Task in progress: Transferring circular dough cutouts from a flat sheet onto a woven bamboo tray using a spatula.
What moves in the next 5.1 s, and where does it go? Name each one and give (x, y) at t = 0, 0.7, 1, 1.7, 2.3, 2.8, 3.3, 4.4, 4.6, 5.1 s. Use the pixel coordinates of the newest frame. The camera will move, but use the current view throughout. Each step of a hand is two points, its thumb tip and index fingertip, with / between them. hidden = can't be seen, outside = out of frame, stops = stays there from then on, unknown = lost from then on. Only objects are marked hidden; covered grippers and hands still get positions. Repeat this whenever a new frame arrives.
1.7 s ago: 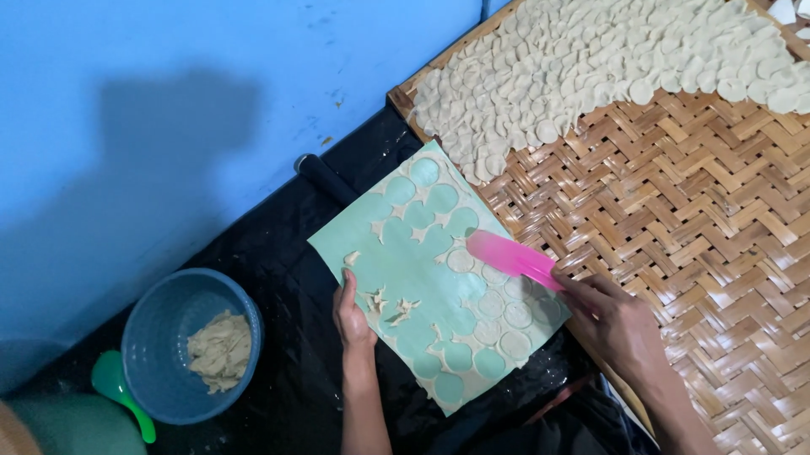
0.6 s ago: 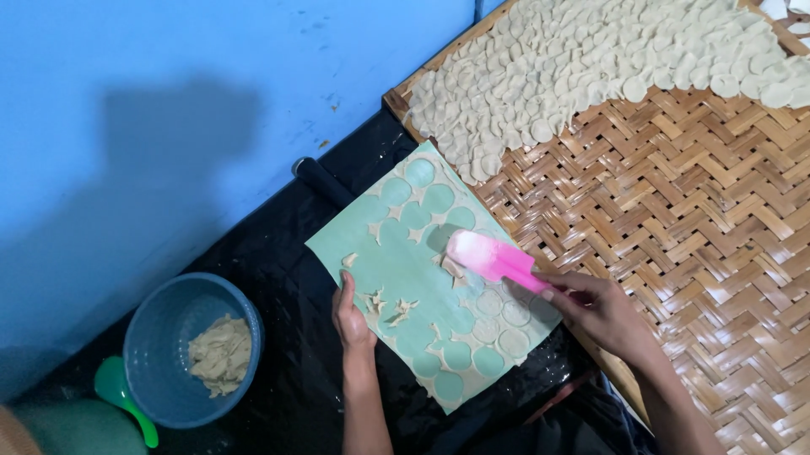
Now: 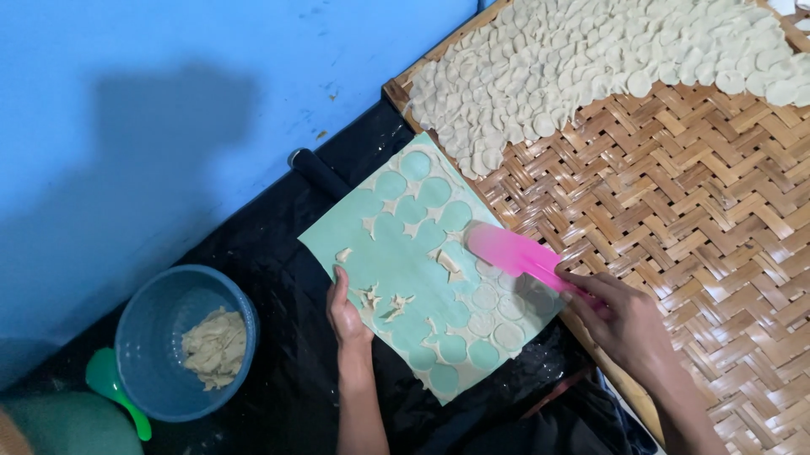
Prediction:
green plastic sheet: (430, 268) (401, 270) (401, 275) (410, 279) (420, 284) (423, 286) (450, 295) (416, 276) stops
pink spatula: (519, 255) (491, 231) (481, 234) (511, 206) (544, 178) (541, 200) (560, 202) (479, 222) (481, 224) (492, 224)
left hand: (336, 268)/(356, 251) (328, 332)/(335, 308) (332, 345)/(338, 318) (336, 342)/(342, 319) (343, 341)/(350, 319) (341, 328)/(355, 315) (398, 338)/(413, 330) (406, 338)/(425, 332) (404, 339)/(421, 332) (403, 339)/(407, 325)
right hand: (566, 299)/(561, 273) (526, 275)/(525, 254) (518, 278)/(516, 258) (538, 256)/(536, 237) (562, 220)/(567, 201) (566, 250)/(570, 226) (580, 259)/(580, 235) (517, 264)/(511, 241) (518, 267)/(512, 245) (537, 265)/(526, 243)

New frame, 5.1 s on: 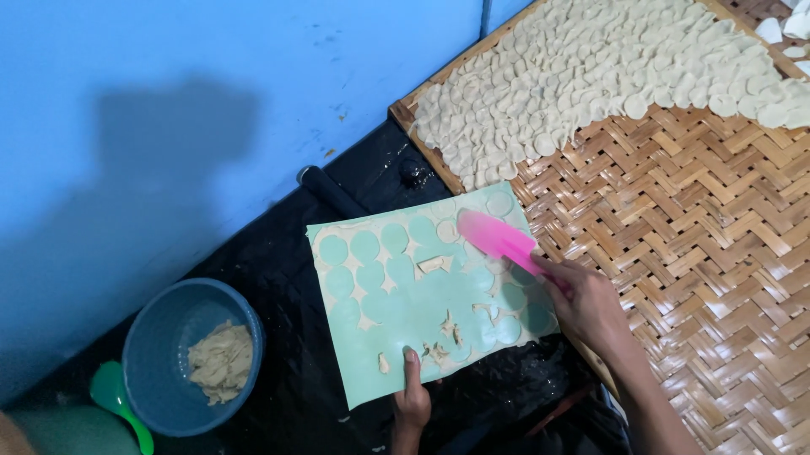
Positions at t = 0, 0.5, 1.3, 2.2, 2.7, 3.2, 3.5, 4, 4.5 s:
pink spatula: (501, 240) (494, 245) (566, 190) (529, 229) (516, 232) (554, 202) (573, 184) (590, 183) (533, 249)
round dough cutout: (448, 231) (453, 230) (526, 162) hidden hidden hidden hidden hidden hidden
right hand: (546, 281)/(535, 259) (535, 284)/(528, 263) (584, 229)/(588, 212) (560, 274)/(559, 250) (552, 275)/(547, 251) (575, 254)/(575, 235) (592, 228)/(596, 210) (609, 237)/(612, 213) (570, 293)/(568, 273)

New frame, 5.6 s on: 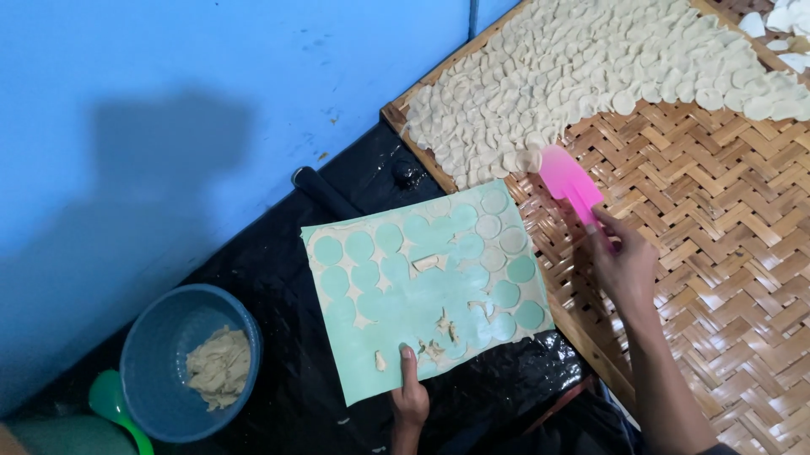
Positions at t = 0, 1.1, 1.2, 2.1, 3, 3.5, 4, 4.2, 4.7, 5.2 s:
green plastic sheet: (424, 289) (425, 289) (428, 290) (426, 292) (427, 290) (427, 289) (425, 288) (426, 288) (433, 298) (445, 324)
pink spatula: (572, 185) (514, 215) (523, 212) (534, 238) (587, 168) (600, 170) (605, 196) (603, 203) (562, 229) (546, 244)
left hand: (409, 352)/(399, 333) (411, 352)/(403, 334) (412, 351)/(400, 333) (408, 352)/(402, 334) (410, 352)/(402, 333) (410, 351)/(395, 331) (409, 350)/(398, 330) (410, 350)/(397, 333) (428, 360)/(418, 342) (448, 393)/(443, 381)
right hand: (593, 229)/(595, 211) (549, 260)/(546, 235) (551, 259)/(549, 234) (572, 277)/(570, 257) (604, 219)/(609, 201) (614, 219)/(617, 203) (623, 246)/(630, 226) (622, 257)/(627, 235) (593, 284)/(593, 257) (576, 292)/(575, 267)

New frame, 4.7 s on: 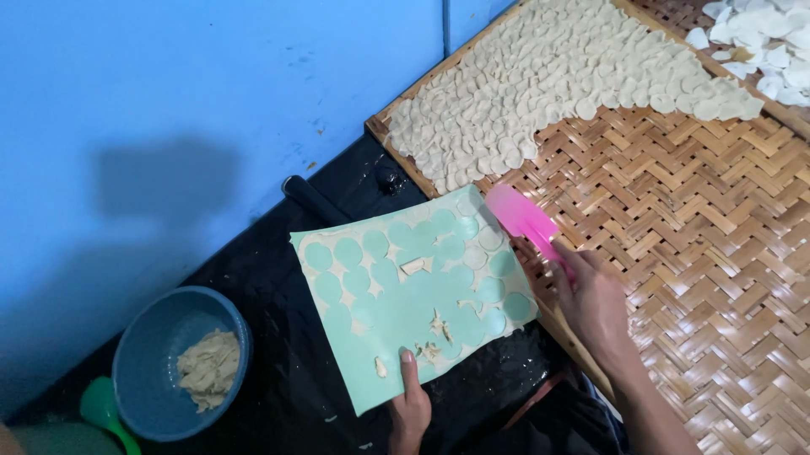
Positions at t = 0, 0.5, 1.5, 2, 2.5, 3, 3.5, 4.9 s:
green plastic sheet: (411, 293) (423, 317) (420, 317) (418, 312) (419, 315) (413, 318) (396, 289) (393, 284)
pink spatula: (525, 219) (511, 232) (500, 225) (504, 219) (569, 159) (579, 157) (524, 234) (491, 250)
round dough cutout: (468, 203) (468, 203) (468, 203) (472, 209) (540, 141) hidden hidden hidden
left hand: (406, 352)/(398, 337) (427, 383)/(423, 373) (423, 386)/(402, 368) (425, 389)/(416, 379) (422, 398)/(418, 384) (418, 397)/(408, 384) (397, 347)/(390, 334) (400, 348)/(393, 334)
right hand: (554, 268)/(554, 244) (540, 275)/(538, 253) (533, 265)/(529, 243) (546, 262)/(540, 244) (588, 201)/(591, 187) (593, 201)/(601, 183) (552, 280)/(552, 257) (538, 285)/(530, 270)

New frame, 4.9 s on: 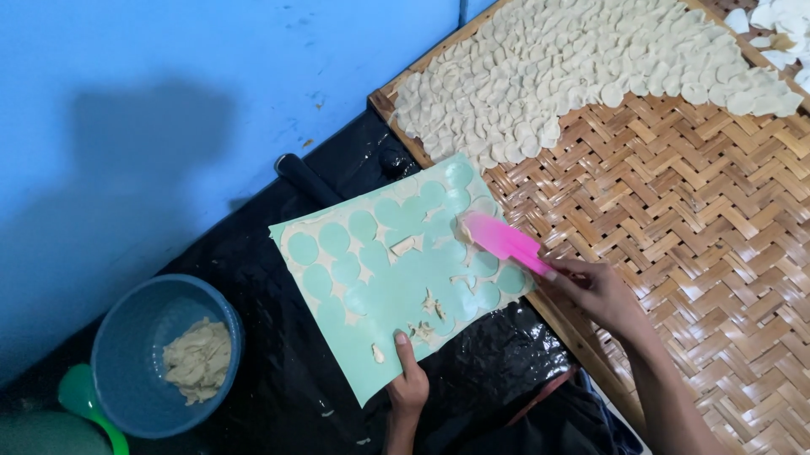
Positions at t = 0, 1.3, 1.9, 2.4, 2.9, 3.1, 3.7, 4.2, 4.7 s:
pink spatula: (505, 241) (474, 225) (588, 163) (601, 145) (559, 186) (550, 220) (536, 223) (528, 226) (534, 220)
right hand: (554, 280)/(545, 264) (513, 266)/(506, 251) (601, 214)/(604, 199) (614, 185)/(618, 175) (598, 233)/(598, 215) (581, 265)/(582, 244) (569, 263)/(569, 243) stops

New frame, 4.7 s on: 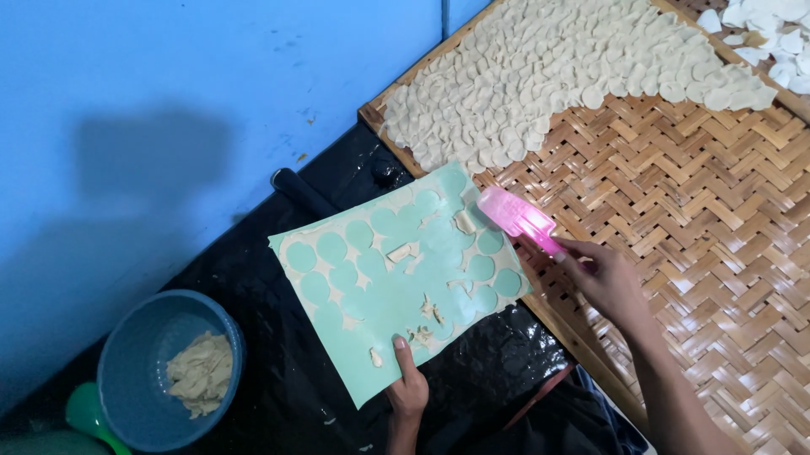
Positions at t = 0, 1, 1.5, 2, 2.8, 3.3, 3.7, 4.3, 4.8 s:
pink spatula: (520, 219) (453, 181) (500, 211) (496, 235) (483, 253) (487, 254) (455, 199) (444, 201) (443, 207)
right hand: (556, 260)/(556, 244) (488, 224)/(491, 212) (526, 248)/(532, 233) (534, 266)/(535, 252) (532, 292)/(523, 265) (533, 289)/(526, 268) (491, 243)/(486, 218) (479, 235)/(474, 215) (480, 237)/(473, 218)

